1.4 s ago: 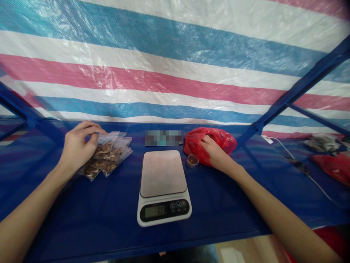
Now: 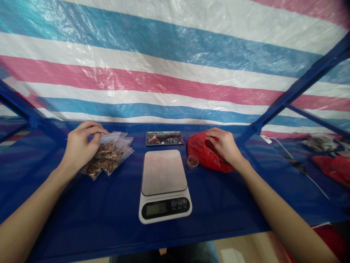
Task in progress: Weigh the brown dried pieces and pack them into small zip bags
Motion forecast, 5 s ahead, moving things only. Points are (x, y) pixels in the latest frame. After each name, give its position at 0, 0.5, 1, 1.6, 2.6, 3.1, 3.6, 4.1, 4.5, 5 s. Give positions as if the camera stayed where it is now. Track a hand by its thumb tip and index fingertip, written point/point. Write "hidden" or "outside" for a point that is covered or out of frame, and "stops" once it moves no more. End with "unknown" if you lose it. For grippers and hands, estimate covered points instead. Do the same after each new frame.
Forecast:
right hand: (208, 136)/(203, 139) (210, 140)/(205, 142) (204, 146)/(202, 147) (192, 158)/(188, 161) (212, 140)/(204, 142) (205, 151)/(193, 149) (207, 145)/(204, 149) (207, 143)/(202, 145) (211, 137)/(206, 140) (192, 155)/(186, 158)

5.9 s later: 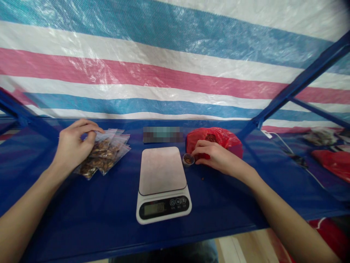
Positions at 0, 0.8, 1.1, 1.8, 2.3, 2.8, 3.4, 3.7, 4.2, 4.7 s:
right hand: (195, 160)/(191, 159) (190, 153)/(182, 152) (188, 155)/(183, 156) (201, 167)/(200, 169) (195, 163)/(195, 165) (209, 147)/(202, 145) (210, 144)/(205, 147) (214, 144)/(205, 148) (215, 134)/(214, 135) (190, 157)/(190, 156)

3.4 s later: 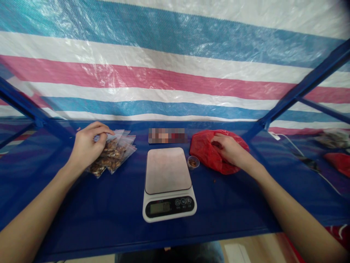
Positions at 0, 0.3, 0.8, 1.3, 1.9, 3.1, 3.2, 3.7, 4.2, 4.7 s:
right hand: (215, 145)/(210, 149) (218, 145)/(209, 149) (220, 135)/(219, 136) (195, 157)/(194, 157) (205, 156)/(205, 157) (207, 147)/(205, 149) (215, 143)/(211, 144) (216, 144)/(205, 144) (219, 132)/(218, 134) (194, 157)/(189, 159)

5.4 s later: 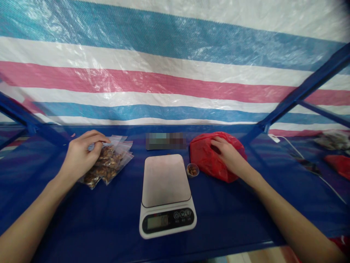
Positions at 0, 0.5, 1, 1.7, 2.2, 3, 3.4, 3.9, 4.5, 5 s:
right hand: (212, 149)/(206, 146) (209, 145)/(203, 146) (212, 144)/(206, 148) (222, 137)/(220, 137) (191, 165)/(191, 164) (193, 164)/(191, 165) (189, 166)/(186, 165) (195, 160)/(194, 160) (222, 146)/(214, 148) (220, 152)/(218, 151)

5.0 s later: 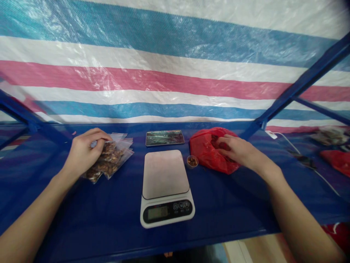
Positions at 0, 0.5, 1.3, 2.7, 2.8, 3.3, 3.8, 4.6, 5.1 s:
small clear plastic cup: (192, 162) (192, 162) (192, 162) (192, 162) (192, 162) (192, 162) (192, 162) (168, 168) (167, 169)
right hand: (217, 147)/(215, 147) (220, 144)/(214, 145) (195, 156)/(192, 156) (196, 160)/(190, 158) (196, 160)/(191, 154) (203, 220)/(190, 218) (197, 170)/(191, 157) (170, 172)/(163, 142) (178, 167)/(176, 133)

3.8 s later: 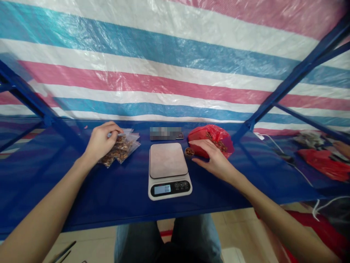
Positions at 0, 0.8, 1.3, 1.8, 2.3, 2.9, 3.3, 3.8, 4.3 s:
small clear plastic cup: (189, 153) (172, 154) (171, 155) (171, 155) (193, 148) (207, 145) (213, 136) (195, 152) (189, 150)
left hand: (116, 132)/(122, 135) (116, 132)/(122, 135) (116, 132)/(122, 135) (117, 133)/(123, 136) (116, 132)/(122, 135) (119, 133)/(124, 136) (119, 133)/(124, 137) (129, 152)/(131, 137) (126, 144)/(122, 136)
right hand: (194, 158)/(189, 146) (173, 159)/(168, 133) (179, 154)/(178, 126) (175, 160)/(173, 136) (192, 153)/(193, 133) (202, 149)/(207, 140) (218, 136)/(213, 136) (193, 155)/(193, 154) (190, 161)/(185, 142)

